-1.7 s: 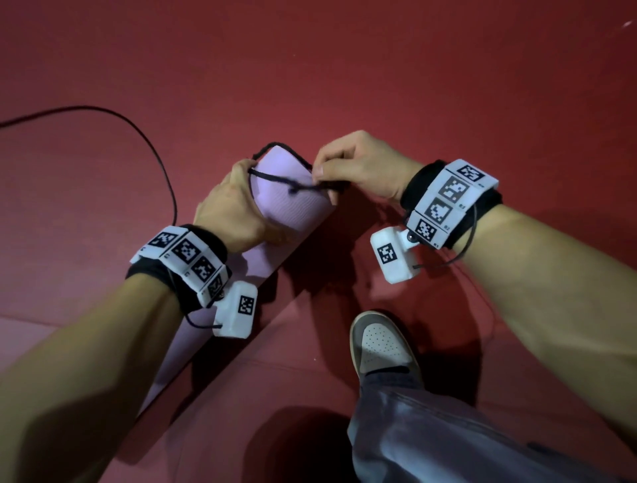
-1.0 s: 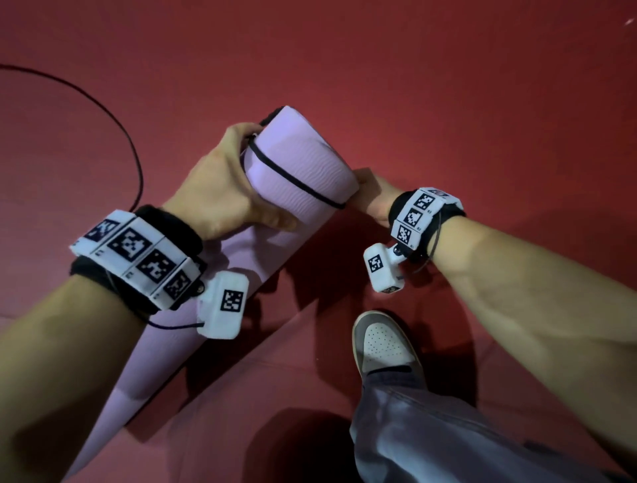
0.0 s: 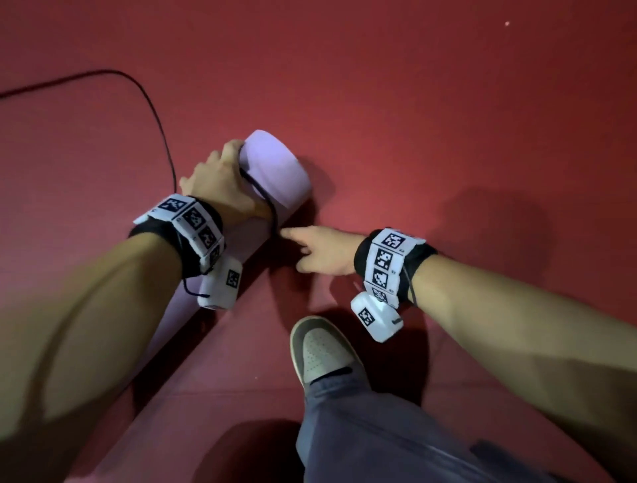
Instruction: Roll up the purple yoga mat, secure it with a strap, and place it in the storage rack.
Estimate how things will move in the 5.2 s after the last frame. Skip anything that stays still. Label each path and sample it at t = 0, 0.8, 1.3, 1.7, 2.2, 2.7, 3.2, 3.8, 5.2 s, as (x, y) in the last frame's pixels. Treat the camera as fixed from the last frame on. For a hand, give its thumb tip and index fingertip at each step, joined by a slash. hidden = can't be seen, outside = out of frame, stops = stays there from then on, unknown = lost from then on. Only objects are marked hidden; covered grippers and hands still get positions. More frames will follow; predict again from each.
rolled purple yoga mat: (219, 259) (141, 277) (217, 240) (194, 220) (192, 210) (203, 211) (210, 221) outside hidden
black elastic strap loop: (265, 197) (218, 159) (203, 198) (215, 172) (176, 207) (201, 207) (182, 204) (18, 14) hidden
left hand: (275, 206)/(249, 145) (182, 314)/(142, 227) (233, 251)/(196, 188) (178, 218)/(140, 201) (197, 254)/(149, 192) (217, 247)/(161, 189) (221, 258)/(187, 211) outside unknown
right hand: (304, 264)/(287, 236) (230, 161)/(235, 150) (225, 215)/(219, 214) (246, 197)/(250, 176) (201, 252)/(201, 250) (231, 200)/(218, 198) (203, 223)/(191, 223) outside unknown

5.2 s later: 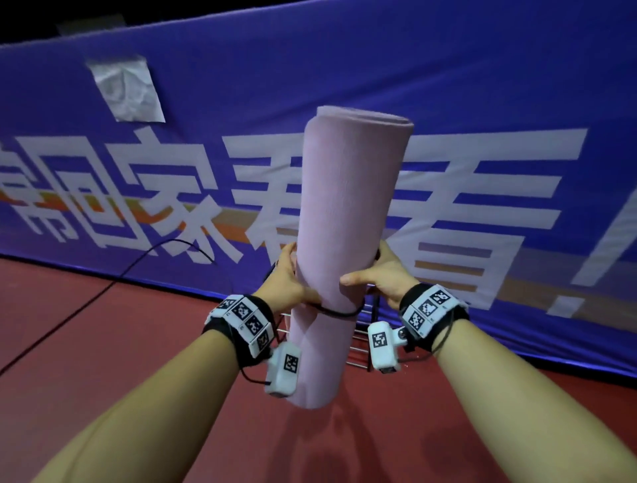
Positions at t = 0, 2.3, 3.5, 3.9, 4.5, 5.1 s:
rolled purple yoga mat: (336, 254) (315, 247) (313, 270) (310, 273) (307, 254) hidden
left hand: (320, 303)/(301, 245) (308, 257)/(306, 262) (299, 267)/(297, 266) (294, 275)/(295, 269) (306, 245)/(308, 243) (360, 179)/(367, 175)
right hand: (340, 286)/(355, 244) (319, 266)/(331, 254) (316, 275)/(325, 280) (313, 277)/(322, 285) (325, 247)/(338, 250) (387, 193)/(408, 198)

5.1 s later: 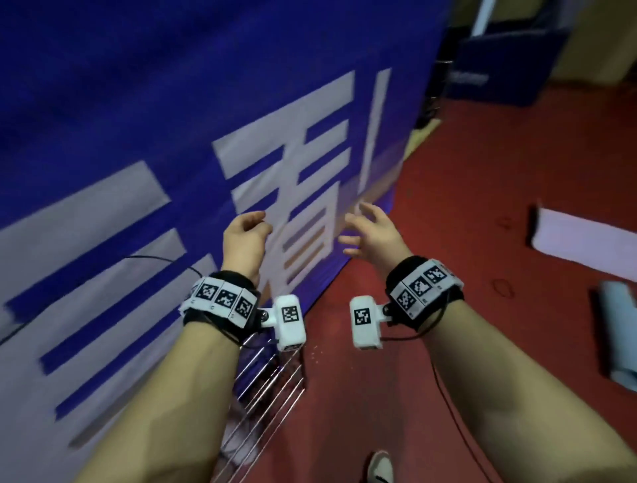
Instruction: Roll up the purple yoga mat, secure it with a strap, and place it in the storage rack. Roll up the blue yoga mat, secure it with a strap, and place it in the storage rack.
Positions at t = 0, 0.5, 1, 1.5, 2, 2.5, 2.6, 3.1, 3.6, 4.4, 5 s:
blue yoga mat: (620, 334) (620, 334) (620, 334) (620, 334) (620, 334) (620, 334) (620, 334) (620, 334) (620, 334) (620, 334) outside
left hand: (268, 227)/(265, 215) outside outside outside outside outside outside outside outside outside outside
right hand: (346, 217)/(358, 206) outside outside outside outside outside outside outside outside outside outside

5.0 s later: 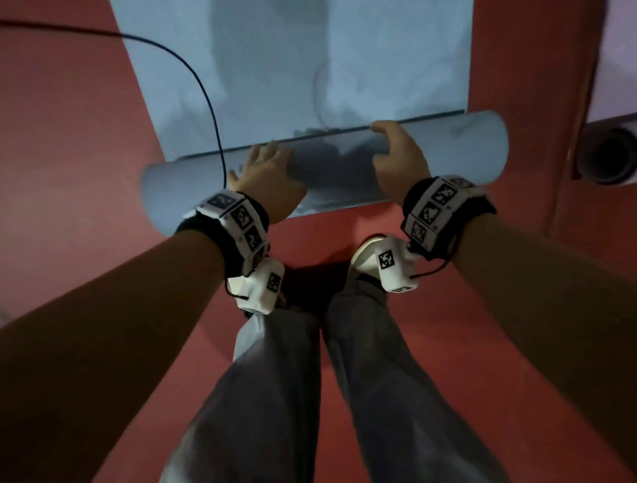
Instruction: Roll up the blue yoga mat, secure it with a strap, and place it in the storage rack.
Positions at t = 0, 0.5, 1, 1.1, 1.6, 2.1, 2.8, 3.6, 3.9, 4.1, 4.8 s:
blue yoga mat: (318, 119) (324, 135) (327, 184) (329, 186) (333, 232) (336, 263) (338, 310) (339, 316) (336, 312) (335, 308) (340, 279)
left hand: (299, 183)/(290, 148) (308, 254)/(294, 220) (299, 285)/(292, 251) (301, 290)/(292, 251) (310, 354)/(304, 311) (322, 368)/(316, 334) (316, 433)/(317, 400) (319, 438)/(319, 411) (320, 433)/(319, 408) (315, 428)/(317, 405) (314, 407)/(317, 395)
right hand: (379, 161)/(373, 133) (397, 202)/(388, 171) (377, 270)/(379, 231) (382, 280)/(384, 241) (392, 325)/(390, 292) (396, 377)/(395, 341) (384, 412)/(380, 382) (384, 427)/(382, 399) (382, 427)/(379, 398) (381, 421)/(381, 395) (373, 389)/(369, 378)

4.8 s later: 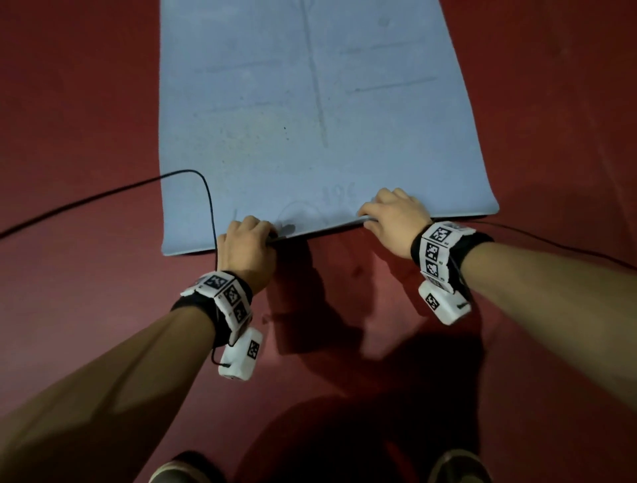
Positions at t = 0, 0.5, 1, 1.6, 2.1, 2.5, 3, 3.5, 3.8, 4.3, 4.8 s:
blue yoga mat: (318, 119) (329, 124) (343, 142) (344, 153) (343, 152) (342, 150) (343, 155) (343, 161) (343, 164) (349, 174) (349, 180)
left hand: (265, 248)/(272, 234) (258, 246)/(265, 237) (268, 251)/(273, 243) (276, 244)/(279, 240) (280, 238)/(278, 226) (280, 228)/(275, 213) (284, 240)/(277, 219) (291, 240)/(280, 229) (293, 248)/(276, 245) (297, 268)/(305, 265) (285, 274)/(297, 267)
right hand: (365, 221)/(359, 213) (386, 220)/(381, 217) (403, 218)/(400, 217) (400, 221)/(400, 219) (408, 232)/(405, 205) (408, 204)/(411, 178) (413, 213)/(405, 196) (410, 223)/(409, 211) (411, 224)/(410, 219) (421, 243)/(417, 246) (418, 248)/(410, 247)

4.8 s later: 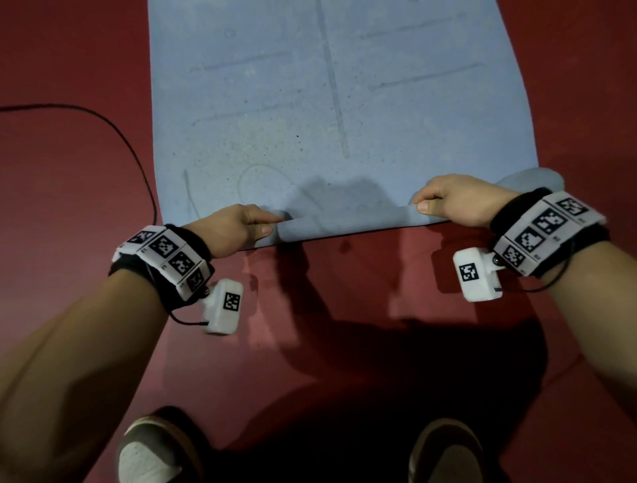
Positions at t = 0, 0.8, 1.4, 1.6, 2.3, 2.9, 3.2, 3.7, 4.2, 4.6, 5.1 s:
blue yoga mat: (340, 124) (341, 126) (338, 126) (338, 125) (338, 112) (339, 118) (339, 116) (339, 97) (337, 89) stops
left hand: (268, 230)/(282, 224) (271, 228)/(271, 223) (278, 249)/(269, 240) (267, 253)/(265, 242) (264, 212)/(269, 198) (258, 200)/(268, 190) (275, 219)/(265, 215) (271, 198)/(266, 185) (257, 170)/(265, 160) (265, 185)/(262, 175) (283, 183)/(262, 155)
right hand: (417, 205)/(409, 205) (416, 209)/(416, 204) (426, 231)/(426, 214) (430, 236)/(429, 213) (421, 182)/(413, 164) (426, 176)/(414, 168) (425, 202)/(419, 186) (416, 166)/(414, 145) (416, 147)/(408, 137) (420, 172)/(413, 142) (405, 156)/(404, 117)

